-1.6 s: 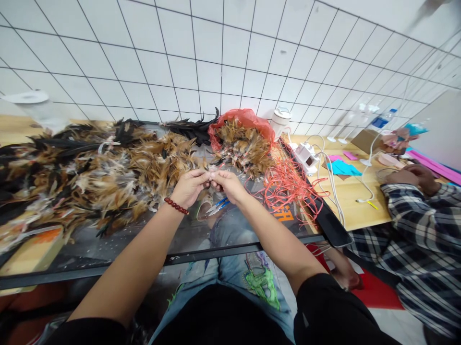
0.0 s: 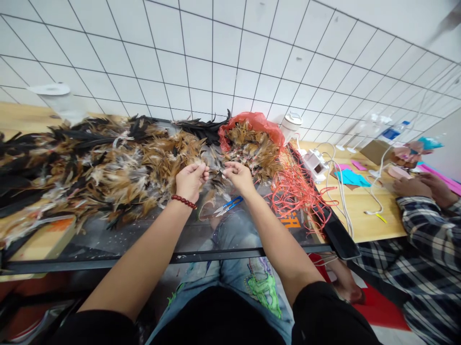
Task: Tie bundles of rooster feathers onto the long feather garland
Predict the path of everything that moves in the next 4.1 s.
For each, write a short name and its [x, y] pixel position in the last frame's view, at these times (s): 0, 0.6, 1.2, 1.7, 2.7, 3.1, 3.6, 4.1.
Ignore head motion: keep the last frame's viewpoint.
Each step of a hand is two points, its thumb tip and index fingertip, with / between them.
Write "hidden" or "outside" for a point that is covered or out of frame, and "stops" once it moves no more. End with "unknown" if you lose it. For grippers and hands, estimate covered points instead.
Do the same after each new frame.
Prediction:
small bundle of brown rooster feathers: [205, 166] [215, 173] [211, 172] [205, 166] [216, 172] [210, 173] [218, 171] [215, 172]
left hand: [209, 163]/[203, 168] [216, 169]/[212, 172] [213, 166]/[209, 169] [207, 164]/[204, 168] [223, 177]/[219, 179] [209, 167]/[209, 170] [218, 169]/[215, 172] [218, 170]/[214, 174]
right hand: [224, 171]/[222, 167] [218, 169]/[220, 172] [230, 168]/[228, 170] [226, 178]/[225, 180] [218, 171]/[218, 174] [232, 191]/[227, 193] [218, 170]/[222, 175] [216, 183]/[220, 183]

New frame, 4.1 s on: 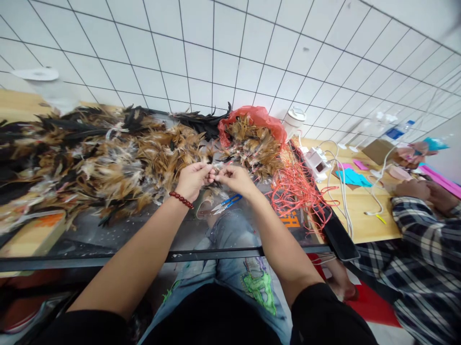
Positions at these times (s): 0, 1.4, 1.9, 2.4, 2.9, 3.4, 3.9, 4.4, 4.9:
small bundle of brown rooster feathers: [213, 168] [204, 162] [214, 168] [216, 169] [204, 162] [213, 167] [218, 170] [201, 162] [209, 163]
left hand: [217, 166]/[212, 170] [206, 159]/[204, 165] [215, 168]/[213, 170] [221, 173]/[218, 176] [208, 159]/[207, 164] [214, 169]/[213, 172] [217, 179]/[217, 182] [203, 162]/[204, 166] [208, 166]/[208, 170]
right hand: [214, 179]/[219, 180] [215, 187]/[220, 187] [217, 168]/[224, 173] [216, 168]/[224, 173] [214, 180]/[215, 180] [221, 174]/[219, 175] [222, 175]/[222, 174] [217, 178]/[214, 178] [219, 172]/[216, 169]

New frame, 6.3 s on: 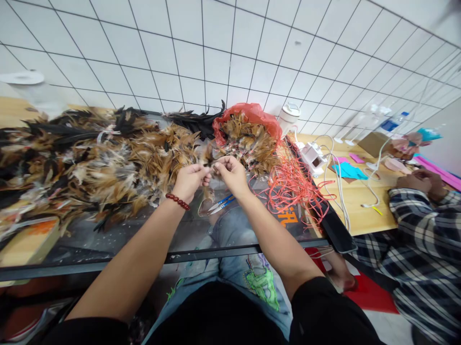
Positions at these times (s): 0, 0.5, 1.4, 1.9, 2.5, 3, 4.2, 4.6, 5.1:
small bundle of brown rooster feathers: [210, 164] [202, 164] [208, 166] [196, 160] [207, 166] [212, 166] [207, 160] [198, 158] [209, 163]
left hand: [211, 169]/[210, 173] [201, 161]/[201, 164] [212, 166]/[209, 170] [199, 159]/[199, 163] [212, 166]/[210, 169] [221, 173]/[215, 178] [211, 167]/[210, 170] [202, 161]/[202, 164] [210, 170]/[210, 174]
right hand: [216, 164]/[216, 166] [216, 169]/[214, 172] [221, 165]/[221, 165] [222, 166]/[224, 168] [216, 169]/[218, 169] [214, 167]/[217, 167] [222, 168]/[220, 169] [217, 173]/[218, 172] [217, 174]/[216, 174]

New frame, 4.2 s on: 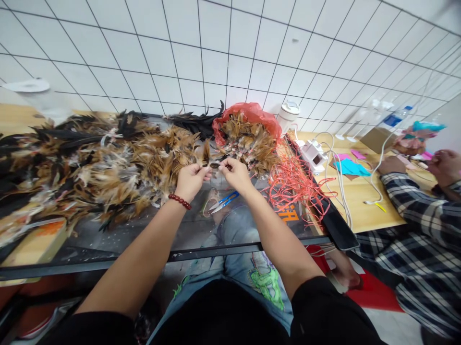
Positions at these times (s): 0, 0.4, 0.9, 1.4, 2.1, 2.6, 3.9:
small bundle of brown rooster feathers: [207, 160] [198, 158] [208, 163] [190, 148] [187, 147] hidden [186, 147]
left hand: [210, 167]/[209, 170] [201, 161]/[201, 164] [210, 170]/[210, 174] [192, 159]/[195, 163] [190, 154]/[190, 160] unknown
right hand: [221, 168]/[220, 169] [217, 173]/[218, 172] [217, 174]/[216, 174] [213, 176]/[208, 173] [208, 187]/[205, 188] [202, 193]/[199, 191] [202, 184]/[199, 184]

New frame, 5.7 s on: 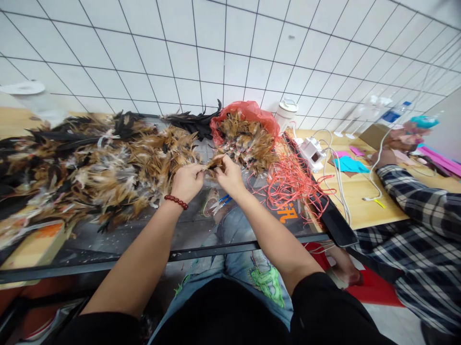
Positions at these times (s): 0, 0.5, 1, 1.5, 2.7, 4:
small bundle of brown rooster feathers: [212, 165] [210, 162] [213, 164] [194, 153] [203, 155] [197, 153]
left hand: [204, 173]/[205, 178] [217, 177]/[211, 180] [216, 178]/[213, 182] [200, 162]/[200, 166] [201, 166]/[201, 170] [195, 162]/[198, 167]
right hand: [217, 168]/[211, 161] [210, 166]/[213, 173] [208, 165]/[213, 171] [215, 168]/[216, 171] [217, 169]/[216, 168] [213, 178]/[213, 178]

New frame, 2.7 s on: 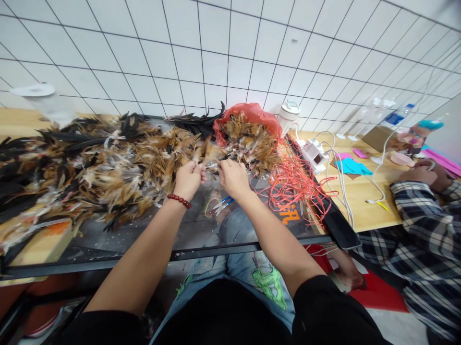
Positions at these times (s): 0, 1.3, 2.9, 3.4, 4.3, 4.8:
small bundle of brown rooster feathers: [206, 156] [200, 154] [211, 159] [208, 168] [212, 168] [204, 170]
left hand: [204, 167]/[204, 170] [198, 163]/[201, 167] [209, 169]/[207, 175] [208, 174]/[207, 181] [213, 165]/[212, 164] [202, 154]/[202, 161]
right hand: [219, 170]/[219, 168] [216, 178]/[216, 178] [218, 164]/[216, 162] [212, 177]/[202, 167] [209, 166]/[212, 176] [203, 169]/[207, 181]

